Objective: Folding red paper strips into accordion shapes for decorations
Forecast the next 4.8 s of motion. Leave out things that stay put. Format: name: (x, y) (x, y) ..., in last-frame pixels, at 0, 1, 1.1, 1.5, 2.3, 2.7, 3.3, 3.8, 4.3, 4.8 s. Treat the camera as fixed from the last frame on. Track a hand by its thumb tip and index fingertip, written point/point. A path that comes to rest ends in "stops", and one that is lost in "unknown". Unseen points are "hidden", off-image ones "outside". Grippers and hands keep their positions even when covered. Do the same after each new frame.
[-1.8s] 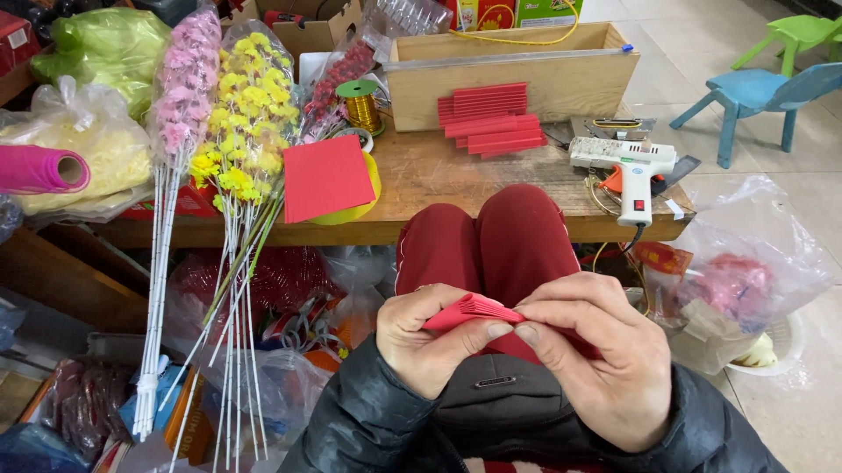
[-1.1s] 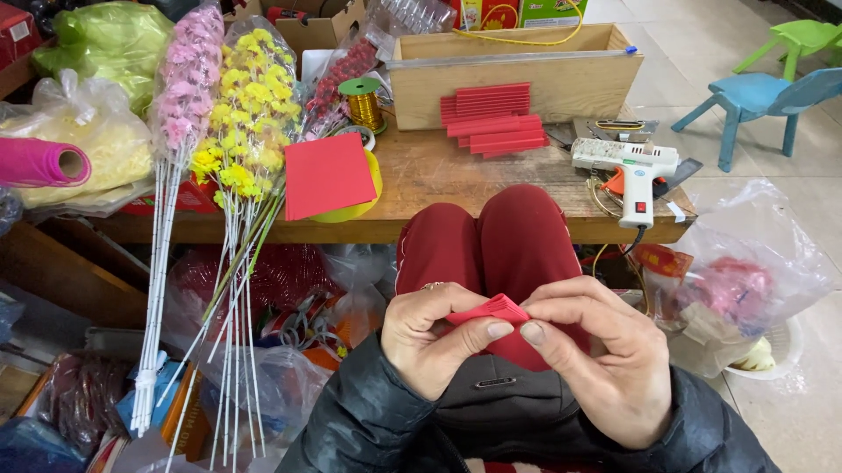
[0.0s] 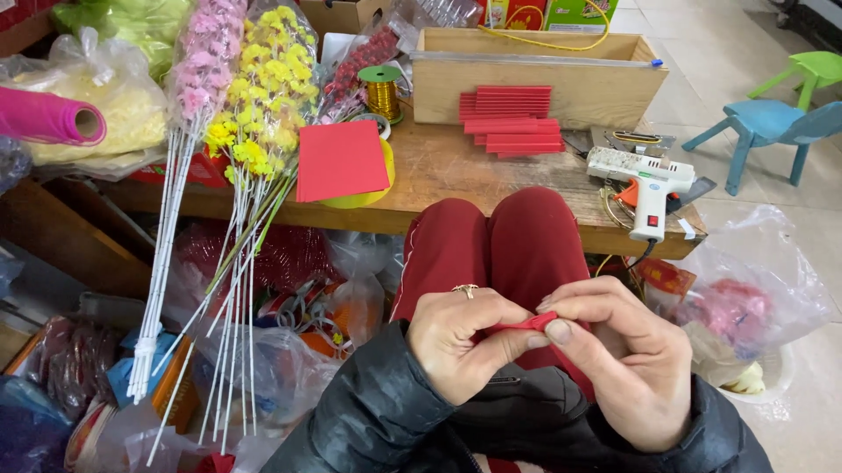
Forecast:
red accordion-folded paper: (526, 323) (484, 345) (470, 340) (499, 308) (540, 263) (503, 259) (521, 252) (505, 264) (497, 279) (492, 291)
left hand: (548, 341)/(537, 331) (526, 354)/(511, 350) (518, 337)/(507, 331) unknown
right hand: (552, 325)/(547, 320) (514, 371)/(527, 369) unknown

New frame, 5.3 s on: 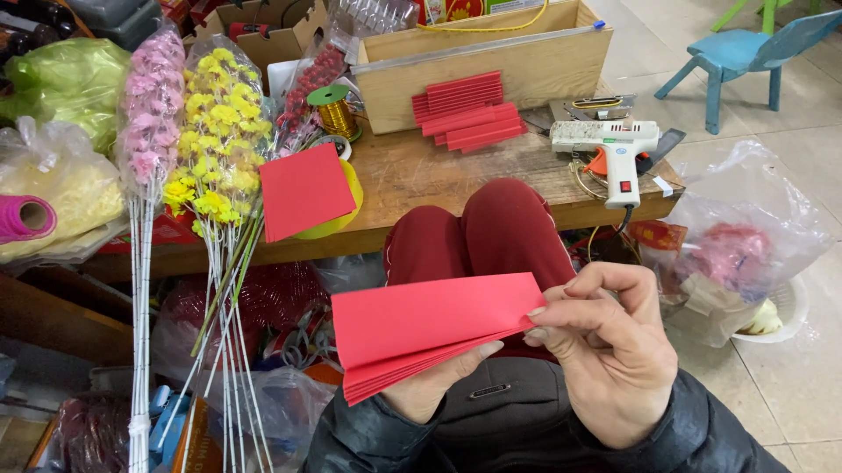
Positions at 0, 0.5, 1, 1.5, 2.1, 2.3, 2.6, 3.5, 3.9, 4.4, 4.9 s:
red accordion-folded paper: (437, 326) (420, 348) (404, 354) (409, 357) (408, 338) (408, 335) (463, 259) (497, 270) (498, 269) (504, 261) (520, 257)
left hand: (493, 353)/(450, 278) (481, 379)/(461, 296) (480, 370)/(448, 331) (506, 381)/(480, 322) (513, 363)/(451, 285) (495, 366)/(436, 273) (475, 315)/(444, 267) (461, 291)/(437, 276) (469, 288)/(453, 273) (481, 285)/(467, 281) (471, 287)/(461, 295)
right hand: (537, 322)/(537, 316) (524, 340)/(527, 328) (510, 356)/(514, 333) (518, 357)/(514, 345) (514, 359)/(511, 342) (514, 363)/(515, 346) (537, 304)/(538, 304) (534, 285)/(535, 262) (535, 281)/(541, 269) (500, 283)/(505, 277) (515, 271)/(521, 271)

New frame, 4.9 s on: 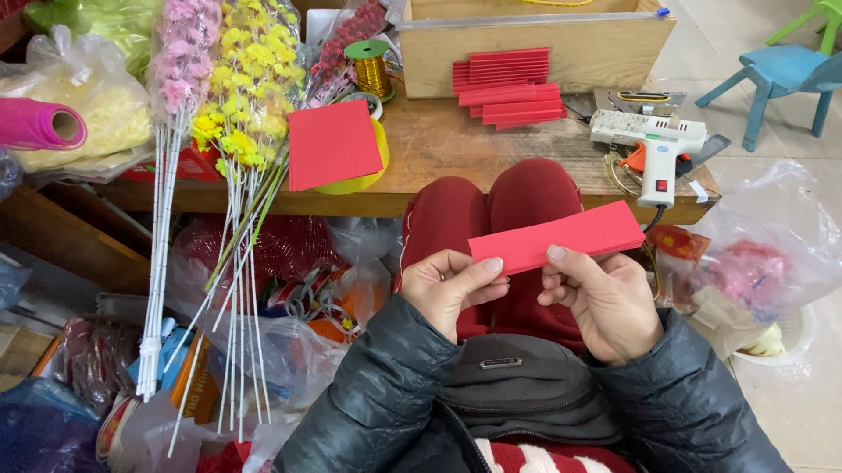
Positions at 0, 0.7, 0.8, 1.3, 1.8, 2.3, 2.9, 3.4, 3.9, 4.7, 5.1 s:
red accordion-folded paper: (555, 239) (551, 241) (551, 243) (562, 238) (565, 241) (566, 241) (565, 244) (561, 245) (554, 253) (505, 239) (556, 288)
left hand: (502, 262)/(488, 269) (500, 267)/(485, 273) (498, 267)/(481, 271) (511, 266)/(494, 274) (514, 270)/(497, 268) (509, 272)/(492, 268) (511, 277)/(490, 257) (507, 279)/(494, 266) (501, 282)/(491, 269) (502, 256)/(503, 262) (545, 285)/(543, 287)
right hand: (548, 253)/(552, 254) (543, 257)/(548, 259) (542, 259)/(548, 260) (521, 262)/(528, 257) (530, 260)/(534, 263) (521, 263)/(529, 261) (521, 264)/(527, 267) (543, 266)/(541, 266) (596, 234)/(541, 267) (525, 286)/(528, 257) (553, 261)/(571, 215)

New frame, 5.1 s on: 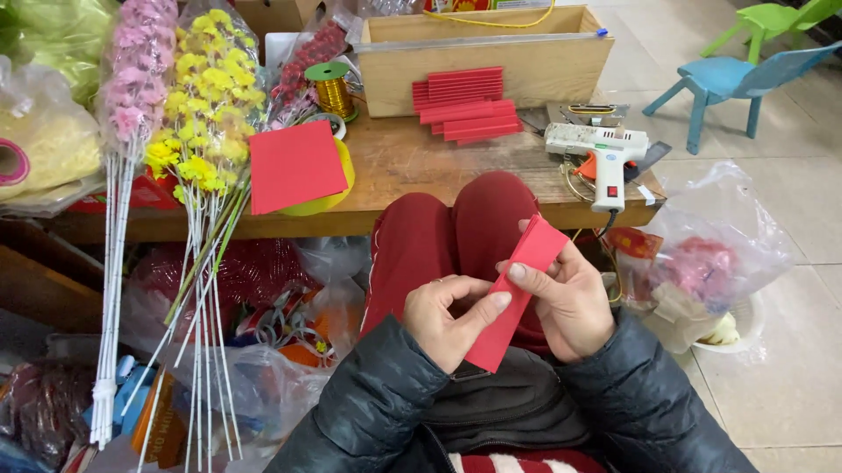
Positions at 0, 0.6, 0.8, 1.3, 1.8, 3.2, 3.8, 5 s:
red accordion-folded paper: (516, 294) (503, 308) (502, 307) (528, 281) (517, 297) (531, 328) (521, 329) (459, 261)
left hand: (504, 293)/(503, 295) (500, 293)/(502, 303) (498, 294)/(502, 304) (478, 306)/(475, 283) (491, 314)/(492, 300) (524, 348)/(515, 300) (525, 325)/(530, 306) (405, 225)/(413, 222)
right hand: (512, 269)/(526, 224) (527, 254)/(538, 228) (535, 255)/(542, 237) (595, 258)/(605, 233) (510, 301)/(507, 288) (567, 337)/(567, 315) (550, 320)/(553, 286) (471, 320)/(474, 287)

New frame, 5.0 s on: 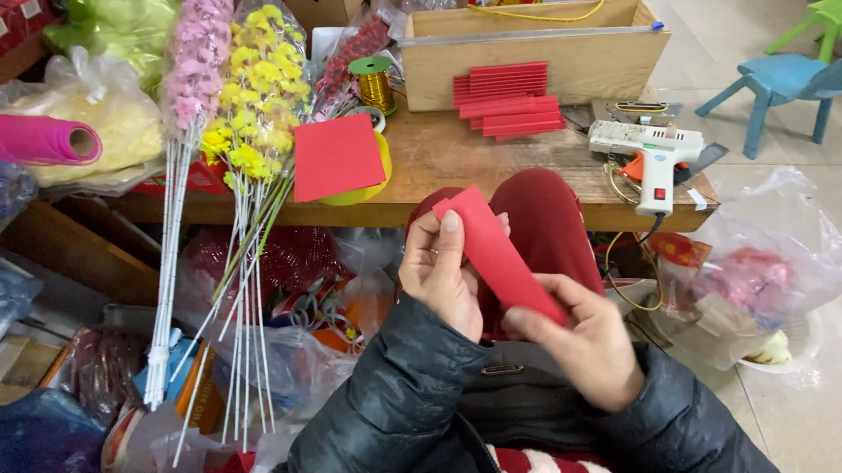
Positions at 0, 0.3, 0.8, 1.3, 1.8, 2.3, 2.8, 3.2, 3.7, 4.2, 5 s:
red accordion-folded paper: (500, 258) (532, 262) (509, 269) (524, 281) (540, 330) (543, 359) (542, 375) (540, 361) (525, 359) (566, 333) (563, 334)
left hand: (449, 218)/(456, 216) (511, 270)/(490, 242) (536, 288)/(516, 258) (493, 287)/(485, 270) (502, 330)/(502, 318) (492, 363)/(506, 361) (502, 383)/(512, 366) (508, 362)/(515, 358) (470, 446)/(515, 319) (553, 339)/(538, 345) (554, 342)/(529, 346)
right hand: (508, 317)/(512, 285) (567, 286)/(572, 274) (550, 287)/(551, 276) (588, 294)/(580, 278) (624, 344)/(610, 342) (637, 361)/(628, 333) (657, 383)/(635, 386) (686, 389)/(624, 366) (606, 355)/(610, 320) (574, 356)/(578, 308) (579, 333)/(573, 328)

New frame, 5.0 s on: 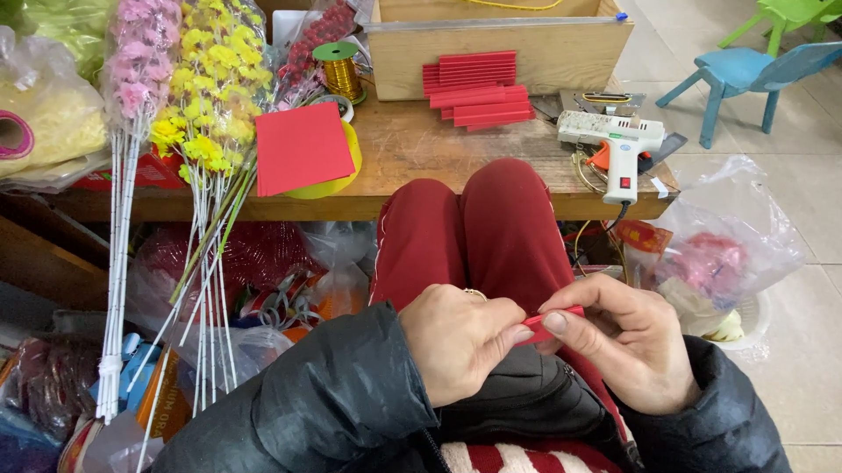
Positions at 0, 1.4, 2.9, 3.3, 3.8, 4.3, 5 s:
red accordion-folded paper: (537, 325) (527, 321) (531, 310) (500, 231) (467, 243) (513, 271) (513, 290)
left hand: (528, 333)/(503, 338) (464, 331)/(471, 336) (473, 326)/(481, 339) (480, 286)/(495, 271) (483, 267)/(474, 251) (470, 282)/(457, 263) (493, 297)/(490, 277)
right hand: (553, 322)/(546, 317) (597, 305)/(592, 302) (596, 294)/(590, 289) (641, 220)/(605, 225) (521, 282)/(518, 265) (552, 276)/(550, 261) (551, 295)/(549, 280)

